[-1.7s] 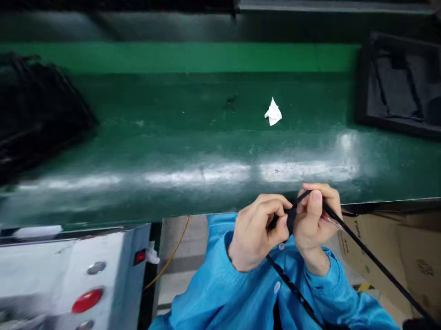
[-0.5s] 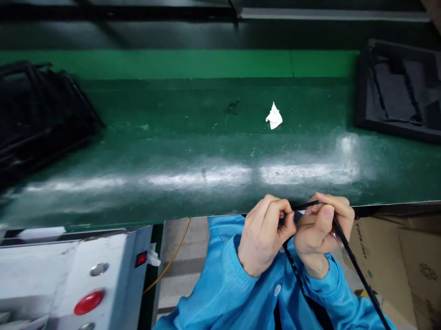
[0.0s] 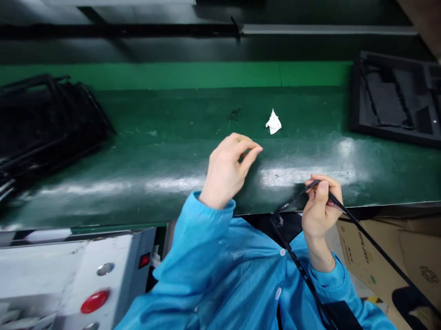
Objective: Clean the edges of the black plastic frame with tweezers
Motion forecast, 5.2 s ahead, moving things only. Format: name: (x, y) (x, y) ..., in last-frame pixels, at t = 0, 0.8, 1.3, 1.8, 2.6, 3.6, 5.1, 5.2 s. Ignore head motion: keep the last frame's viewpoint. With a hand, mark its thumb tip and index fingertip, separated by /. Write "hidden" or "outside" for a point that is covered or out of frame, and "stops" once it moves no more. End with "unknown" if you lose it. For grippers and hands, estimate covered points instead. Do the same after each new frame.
black plastic frame: (341, 257) (335, 258) (327, 258) (332, 258) (329, 261) (331, 258) (334, 254) (334, 255)
thin metal tweezers: (332, 205) (326, 215) (316, 222) (324, 218) (320, 228) (325, 223) (329, 218) (328, 221)
left hand: (261, 153)/(260, 155) (287, 209)/(293, 208) (285, 206)/(288, 210) (278, 208)/(280, 214) (284, 207)/(288, 211) stops
right hand: (324, 183)/(313, 180) (317, 192)/(304, 187) (301, 197)/(288, 202) (311, 193)/(296, 198) (306, 201)/(293, 202) (312, 196)/(296, 202) (315, 192)/(299, 199) (316, 193)/(298, 201)

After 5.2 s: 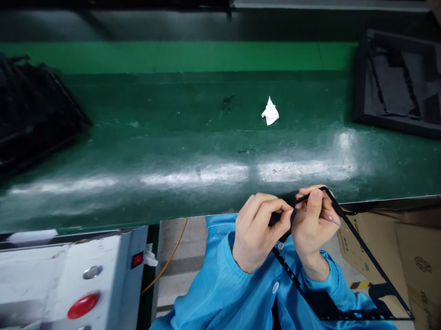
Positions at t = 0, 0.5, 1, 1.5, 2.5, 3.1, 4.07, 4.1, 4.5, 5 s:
thin metal tweezers: (330, 219) (326, 224) (328, 221) (330, 221) (330, 227) (332, 220) (335, 221) (335, 222) (331, 228) (336, 220)
left hand: (284, 205)/(286, 211) (286, 204)/(287, 212) (291, 212)/(288, 218) (291, 213)/(287, 217) (286, 206)/(290, 211) (286, 207)/(289, 211) (286, 210)/(289, 214) (287, 210)/(290, 213) (285, 206)/(291, 211) (283, 206)/(284, 211)
right hand: (317, 190)/(298, 197) (312, 193)/(296, 198) (315, 193)/(297, 199) (315, 193)/(297, 200) (319, 195)/(301, 199) (321, 190)/(304, 192) (324, 191)/(307, 193) (324, 191)/(307, 192) (319, 196)/(301, 202) (325, 189)/(309, 191)

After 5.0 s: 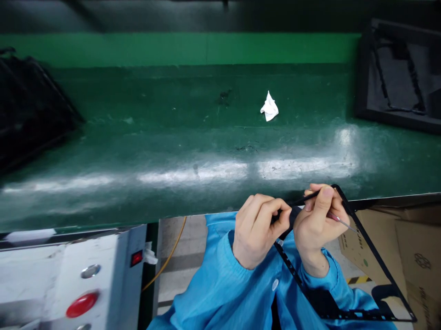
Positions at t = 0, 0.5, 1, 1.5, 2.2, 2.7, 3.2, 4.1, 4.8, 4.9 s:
right hand: (326, 187)/(309, 188) (319, 193)/(302, 194) (326, 187)/(308, 188) (322, 190)/(303, 193) (326, 187)/(308, 188) (322, 190)/(302, 194) (338, 185)/(318, 189) stops

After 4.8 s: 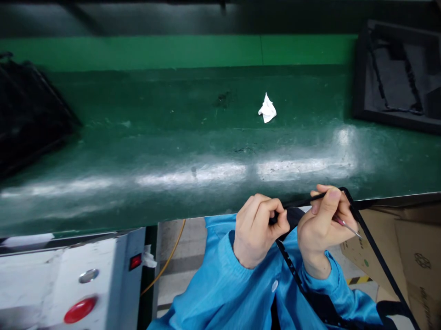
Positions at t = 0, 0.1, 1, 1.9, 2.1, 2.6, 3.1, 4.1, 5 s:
left hand: (281, 205)/(281, 213) (279, 206)/(279, 215) (283, 212)/(286, 219) (283, 206)/(288, 212) (279, 205)/(282, 213) (286, 205)/(291, 211) (281, 208)/(284, 215) (284, 219)/(280, 226) (267, 217)/(263, 222)
right hand: (335, 190)/(316, 193) (335, 189)/(316, 193) (329, 188)/(312, 192) (328, 192)/(310, 198) (337, 189)/(319, 191) (338, 190)/(318, 195) (336, 189)/(316, 194) (333, 185)/(315, 190) (340, 182)/(321, 187)

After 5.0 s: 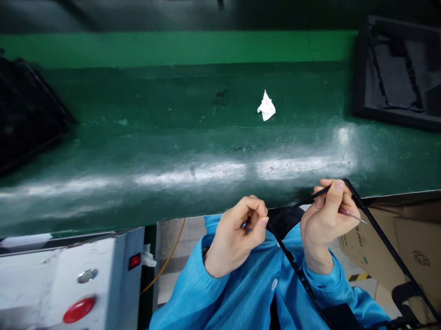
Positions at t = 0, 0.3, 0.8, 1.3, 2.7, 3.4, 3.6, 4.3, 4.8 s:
black plastic frame: (347, 257) (347, 256) (346, 256) (347, 258) (350, 259) (334, 245) (330, 246) (337, 243) (339, 251)
thin metal tweezers: (349, 214) (352, 212) (352, 213) (352, 216) (358, 216) (351, 209) (330, 210) (328, 205) (316, 210)
left hand: (266, 215)/(263, 220) (258, 216)/(253, 221) (261, 216)/(261, 221) (275, 216)/(280, 205) (277, 214)/(280, 216) (270, 208)/(276, 214) (279, 208)/(283, 210) (277, 204)/(277, 209) (278, 209)/(279, 204)
right hand: (340, 180)/(321, 185) (344, 180)/(325, 184) (345, 180)/(326, 185) (347, 183)/(327, 186) (352, 183)/(332, 185) (351, 180)/(331, 180) (316, 186)/(298, 189) (311, 181)/(289, 200) (297, 186)/(282, 204)

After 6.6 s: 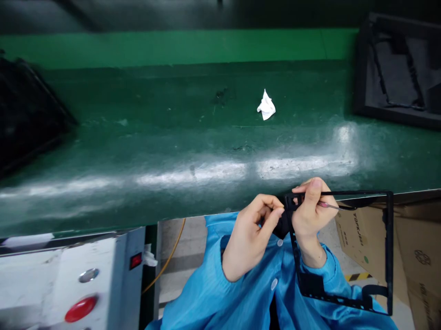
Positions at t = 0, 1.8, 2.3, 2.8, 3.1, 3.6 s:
black plastic frame: (341, 248) hidden hidden (321, 195) (336, 236) (331, 248)
thin metal tweezers: (327, 205) hidden hidden hidden (338, 208) (341, 210)

